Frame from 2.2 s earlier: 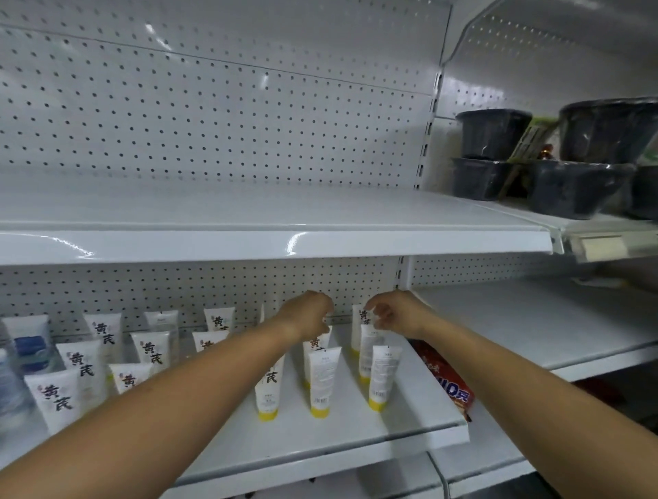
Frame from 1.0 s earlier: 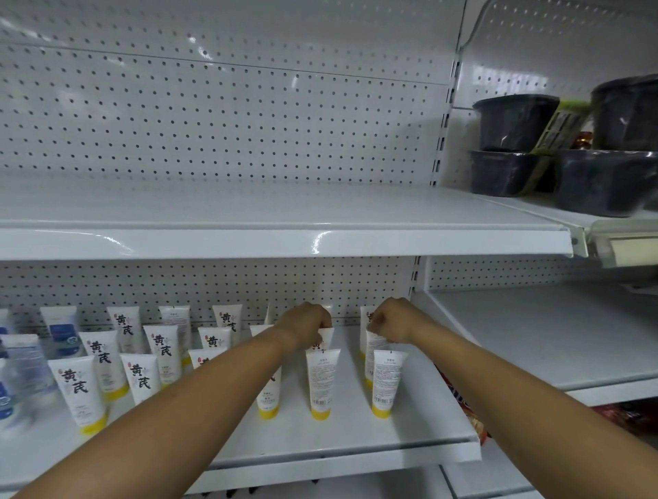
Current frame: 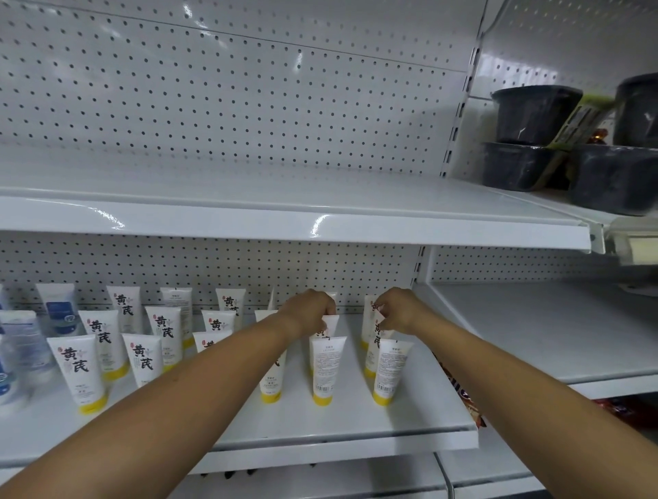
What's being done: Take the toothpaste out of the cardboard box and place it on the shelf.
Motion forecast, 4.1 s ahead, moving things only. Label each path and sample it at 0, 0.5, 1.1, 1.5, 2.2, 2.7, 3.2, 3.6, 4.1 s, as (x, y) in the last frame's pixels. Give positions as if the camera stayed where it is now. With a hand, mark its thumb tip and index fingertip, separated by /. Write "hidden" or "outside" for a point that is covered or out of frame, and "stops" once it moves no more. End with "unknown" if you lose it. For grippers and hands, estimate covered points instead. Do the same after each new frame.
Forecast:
left hand: (323, 326)/(331, 318) (323, 326)/(334, 316) (321, 326)/(332, 320) (321, 327)/(332, 320) (328, 307)/(334, 301) (346, 343)/(346, 329) (343, 312)/(339, 313) (343, 324)/(331, 339) (342, 335)/(323, 347)
right hand: (381, 329)/(378, 310) (394, 325)/(379, 318) (392, 323)/(379, 319) (390, 325)/(377, 318) (404, 299)/(393, 292) (390, 348)/(384, 336) (394, 326)/(389, 316) (394, 332)/(390, 328) (386, 328)/(401, 341)

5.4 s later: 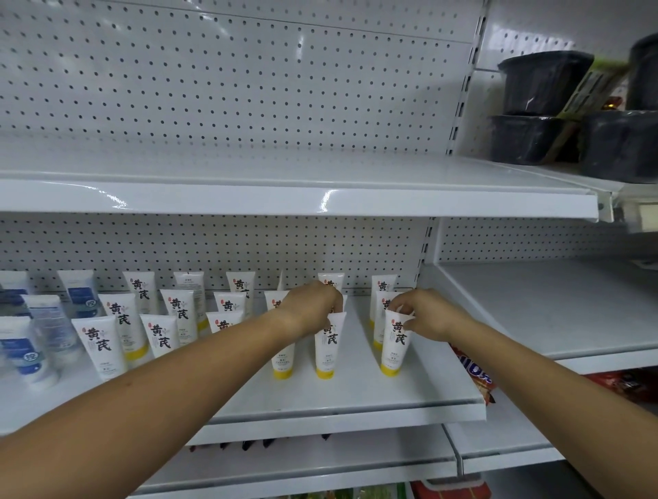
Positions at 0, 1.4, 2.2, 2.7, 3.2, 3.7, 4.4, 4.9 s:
white tube with yellow cap: (395, 343) (395, 344) (384, 353) stops
left hand: (324, 322)/(335, 312) (326, 332)/(328, 320) (243, 270)/(250, 254) (246, 279)/(254, 260) (241, 286)/(249, 278) stops
right hand: (407, 325)/(389, 311) (404, 327)/(387, 316) (336, 265)/(324, 257) (290, 274)/(270, 263) (283, 286)/(273, 281) (283, 282)/(278, 275) (265, 276)/(265, 273) (269, 278)/(285, 279)

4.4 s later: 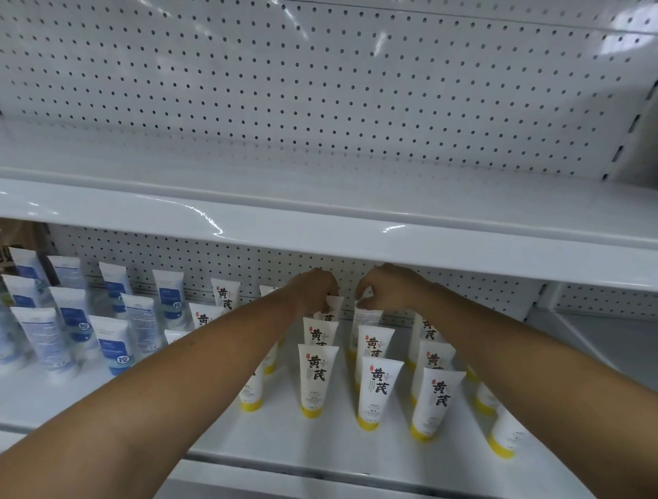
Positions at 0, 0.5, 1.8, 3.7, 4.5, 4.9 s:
white tube with yellow cap: (365, 318) (366, 319) (370, 314) (349, 317) stops
white tube with yellow cap: (270, 358) (270, 358) hidden (263, 296) (266, 298) (273, 296)
left hand: (324, 310)/(332, 302) (325, 310)/(332, 301) (326, 311)/(332, 301) (273, 291)/(279, 287) (286, 297)/(284, 296) (279, 292)/(288, 281)
right hand: (357, 304)/(355, 299) (359, 306)/(377, 309) (377, 313)/(371, 307) (327, 306)/(327, 294) stops

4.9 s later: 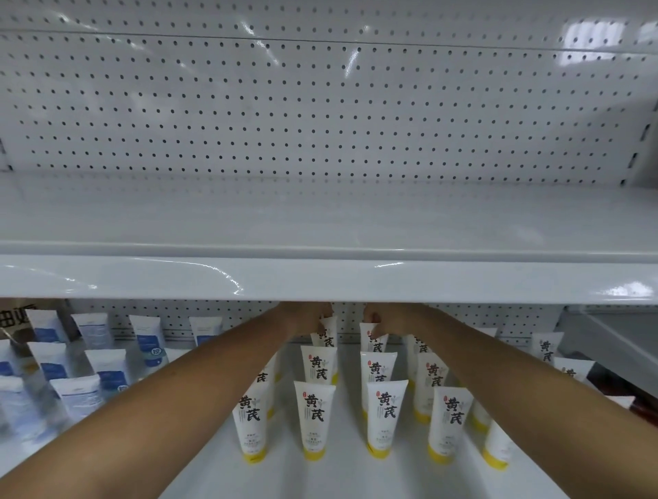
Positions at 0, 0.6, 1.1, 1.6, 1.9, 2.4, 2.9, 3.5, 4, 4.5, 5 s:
left hand: (321, 326)/(327, 312) (319, 329)/(324, 326) (318, 331)/(320, 322) (321, 330)/(320, 321) (323, 325)/(321, 306) (286, 308)/(280, 292) (253, 326)/(237, 327) (188, 376)/(175, 369) (73, 371)/(65, 372) (51, 367)/(58, 363) (91, 345)/(113, 322)
right hand: (371, 335)/(369, 326) (370, 334)/(365, 318) (369, 333)/(365, 317) (370, 336)/(366, 325) (367, 333)/(366, 319) (328, 309)/(337, 291) (292, 328)/(303, 303) (247, 364)/(266, 338) (159, 360)/(190, 343) (168, 345)/(181, 325) (166, 345)/(176, 329)

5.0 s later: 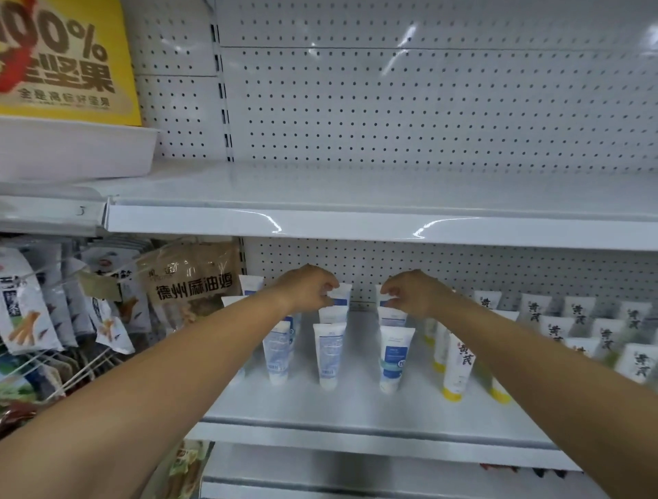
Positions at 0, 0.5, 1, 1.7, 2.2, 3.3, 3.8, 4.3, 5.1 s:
white tube with blue label: (392, 317) (392, 317) (387, 319) (390, 320) (390, 315) (382, 316) (381, 314) (361, 335) (361, 335)
left hand: (333, 301)/(336, 285) (336, 317)/(341, 303) (334, 318)/(337, 314) (336, 318)/(337, 311) (334, 320)/(335, 314) (336, 318)/(333, 314) (335, 319)/(332, 314) (322, 298)/(328, 289) (283, 324)/(287, 310)
right hand: (385, 304)/(381, 293) (381, 306)/(380, 295) (396, 317)/(384, 315) (397, 313)/(402, 321) (407, 322)/(387, 299) (394, 314)/(387, 302) (392, 317)/(386, 305) (388, 293)/(386, 282) (320, 325)/(317, 311)

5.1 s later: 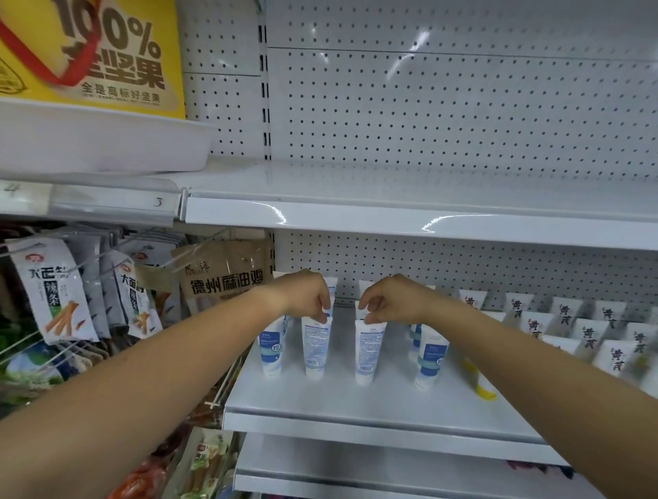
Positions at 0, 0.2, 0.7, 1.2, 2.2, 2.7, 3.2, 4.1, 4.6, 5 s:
left hand: (328, 319)/(329, 305) (324, 312)/(325, 303) (323, 299)/(309, 307) (331, 307)/(313, 311) (333, 318)/(315, 310) (307, 326)/(326, 298) (309, 323)/(326, 313) (290, 274)/(294, 263) (286, 280)/(292, 267) (290, 278)/(293, 269)
right hand: (365, 321)/(360, 308) (365, 319)/(361, 306) (374, 296)/(373, 299) (367, 312)/(357, 296) (373, 317)/(360, 301) (373, 316)/(360, 304) (373, 317)/(361, 304) (360, 278)/(354, 268) (320, 282)/(321, 275) (318, 284)/(317, 275)

